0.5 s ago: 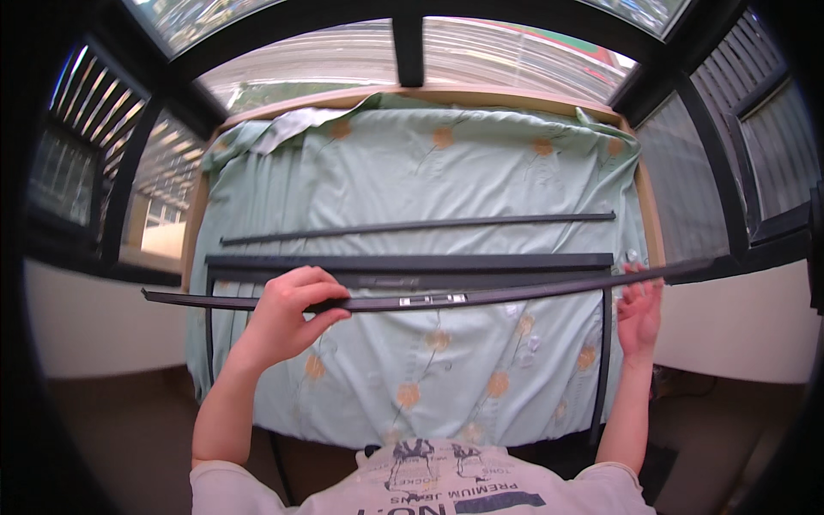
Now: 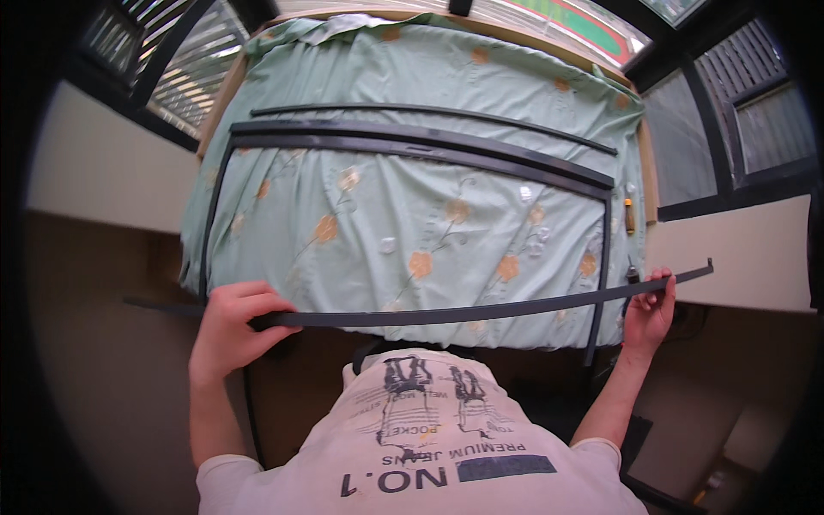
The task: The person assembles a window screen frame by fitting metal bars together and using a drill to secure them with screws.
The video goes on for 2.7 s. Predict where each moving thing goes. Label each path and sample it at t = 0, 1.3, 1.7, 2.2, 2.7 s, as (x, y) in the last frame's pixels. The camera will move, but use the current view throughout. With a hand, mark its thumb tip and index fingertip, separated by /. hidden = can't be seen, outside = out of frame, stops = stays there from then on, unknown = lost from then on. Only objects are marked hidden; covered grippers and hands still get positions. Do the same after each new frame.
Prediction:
long dark metal bar with silver latch: (431, 317) (346, 377) (381, 383) (406, 382) (398, 398)
left hand: (294, 329)/(293, 312) (230, 344)/(239, 331) (247, 372)/(247, 342) (275, 375)/(269, 353) (187, 357)/(192, 344)
right hand: (676, 283)/(668, 275) (632, 369)/(608, 361) (633, 355)/(627, 345) (638, 355)/(631, 350) (634, 359)/(626, 356)

